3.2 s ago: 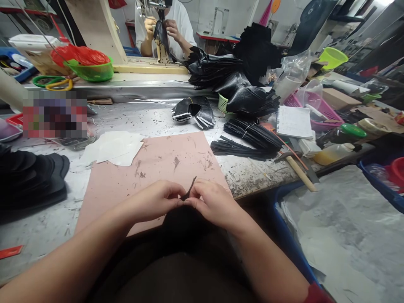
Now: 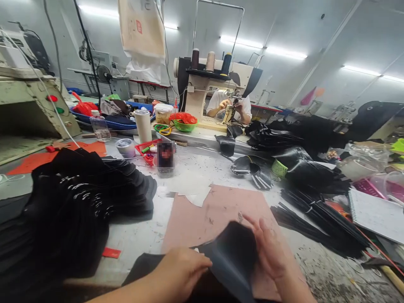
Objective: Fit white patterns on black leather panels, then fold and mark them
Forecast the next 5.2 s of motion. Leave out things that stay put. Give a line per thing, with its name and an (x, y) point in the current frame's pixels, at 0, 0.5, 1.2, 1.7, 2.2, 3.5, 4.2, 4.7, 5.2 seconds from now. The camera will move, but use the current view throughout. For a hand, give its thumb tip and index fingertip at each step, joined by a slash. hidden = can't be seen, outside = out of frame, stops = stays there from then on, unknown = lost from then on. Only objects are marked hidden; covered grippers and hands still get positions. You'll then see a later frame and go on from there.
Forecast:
black leather panel: (216, 257) (208, 269) (208, 269) (208, 269) (208, 269) (230, 261) (229, 229) (256, 234) (256, 234)
white pattern piece: hidden (198, 193) (250, 195) (248, 253) (249, 238) (241, 233) (246, 211) (249, 197) (249, 197)
left hand: (206, 264)/(217, 265) (196, 207)/(195, 211) (205, 203)/(201, 205) (249, 247)/(239, 240) (240, 228)/(236, 225) (237, 228)/(229, 225) (229, 277)/(229, 250) (183, 196)/(187, 196) (186, 197)/(188, 200)
right hand: (258, 214)/(241, 213) (195, 184)/(195, 181) (263, 195)/(267, 195) (268, 252)/(263, 253) (267, 241)/(261, 238) (252, 241)/(244, 227) (237, 195)/(230, 184) (197, 200)/(194, 197) (191, 199)/(189, 199)

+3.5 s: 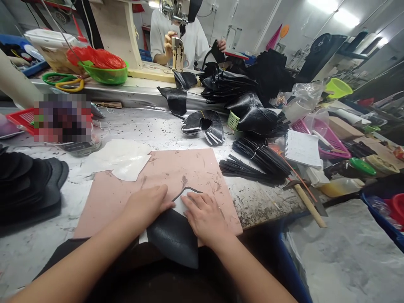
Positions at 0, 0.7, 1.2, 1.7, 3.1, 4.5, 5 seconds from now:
black leather panel: (167, 236) (152, 211) (151, 226) stops
white pattern piece: (181, 203) (188, 179) (192, 163) stops
white pattern piece: hidden hidden (101, 171) (100, 172) (117, 290) (144, 243) (143, 241)
left hand: (172, 202)/(161, 203) (156, 259)/(160, 229) (90, 187)/(100, 185) (100, 187)/(108, 189) (114, 272)/(118, 272) (130, 249)/(126, 253) (126, 262)/(140, 246)
right hand: (187, 211)/(180, 198) (171, 166)/(164, 155) (120, 186)/(117, 182) (111, 187)/(111, 186) (148, 273)/(149, 262) (160, 228)/(151, 229) (145, 254)/(148, 218)

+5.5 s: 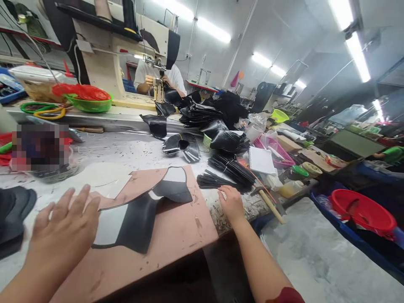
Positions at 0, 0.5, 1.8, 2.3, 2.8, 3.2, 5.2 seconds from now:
black leather panel: (146, 205) (146, 205) (146, 205) (146, 205) (153, 199) (170, 172) (157, 211)
white pattern piece: (110, 225) (110, 225) (110, 225) (110, 225) (117, 246) hidden hidden
black zipper strip: hidden (211, 178) (227, 182) (222, 189) (186, 220) (146, 254) (123, 266)
left hand: (103, 214)/(115, 192) (204, 185)/(205, 183) (215, 191)/(213, 192) (213, 189)/(210, 182) (149, 197)/(152, 201) (156, 179)/(159, 174) (100, 302)/(110, 288)
right hand: (218, 192)/(214, 190) (212, 181)/(212, 180) unknown

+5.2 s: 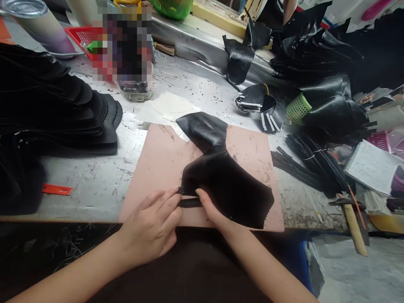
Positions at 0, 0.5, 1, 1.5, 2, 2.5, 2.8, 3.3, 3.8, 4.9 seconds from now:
black leather panel: (218, 164) (217, 161) (218, 158) (216, 158) (216, 158) (209, 154) (208, 153) (214, 152) (211, 161) (217, 163)
black zipper strip: (191, 202) (204, 202) (208, 201) (214, 197) (217, 199) (221, 197) (221, 195) (210, 198) (197, 209) (205, 216)
left hand: (173, 221)/(180, 214) (188, 219)/(184, 215) (203, 221)/(195, 195) (208, 224)/(204, 193) (217, 224)/(210, 194) (213, 218)/(211, 195) (215, 218)/(212, 194) (221, 229)/(214, 228) (222, 212)/(214, 205) (232, 219)/(221, 221)

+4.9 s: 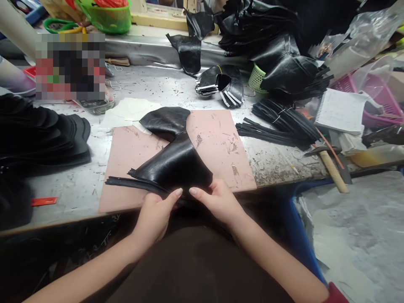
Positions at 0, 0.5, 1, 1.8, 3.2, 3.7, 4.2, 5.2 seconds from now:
black leather panel: (176, 148) (177, 149) (178, 151) (177, 150) (179, 154) (184, 148) stops
black zipper strip: (161, 191) (160, 191) (159, 189) (160, 188) (210, 182) (201, 182) (206, 181) (200, 178)
white marking pen: hidden hidden hidden hidden hidden (276, 165) (299, 170) (231, 185)
left hand: (186, 188)/(184, 194) (186, 191)/(164, 214) (191, 191)/(183, 206) (192, 193)/(185, 198) (213, 204)/(214, 187) (204, 197)/(207, 195) (205, 196)/(206, 194) (204, 194)/(208, 191)
right hand: (190, 188)/(186, 186) (195, 187)/(197, 192) (195, 189)/(199, 199) (194, 195)/(196, 197) (284, 160)/(274, 163) (281, 168)/(278, 165) (268, 166)/(269, 166) (218, 179)/(212, 182)

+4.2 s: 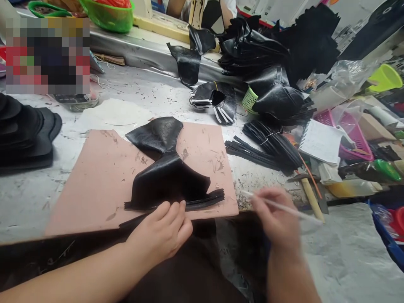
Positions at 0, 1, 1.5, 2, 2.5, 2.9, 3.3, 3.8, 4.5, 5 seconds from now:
black zipper strip: (186, 205) (180, 200) (178, 204) (177, 204) (176, 204) (176, 204) (176, 204) (175, 204) (176, 205) (192, 209)
white marking pen: (282, 207) (211, 216) (211, 218) (212, 219) (212, 218) (212, 219) (212, 218) (213, 219) (213, 219) (238, 225)
right hand: (252, 197)/(253, 197) (199, 207)/(192, 209) (198, 208)/(190, 212) (198, 208)/(189, 213) (198, 208)/(190, 211) (199, 208)/(189, 210) (199, 208)/(189, 210) (199, 210)/(191, 214) (200, 209)/(191, 210) (239, 215)/(226, 227)

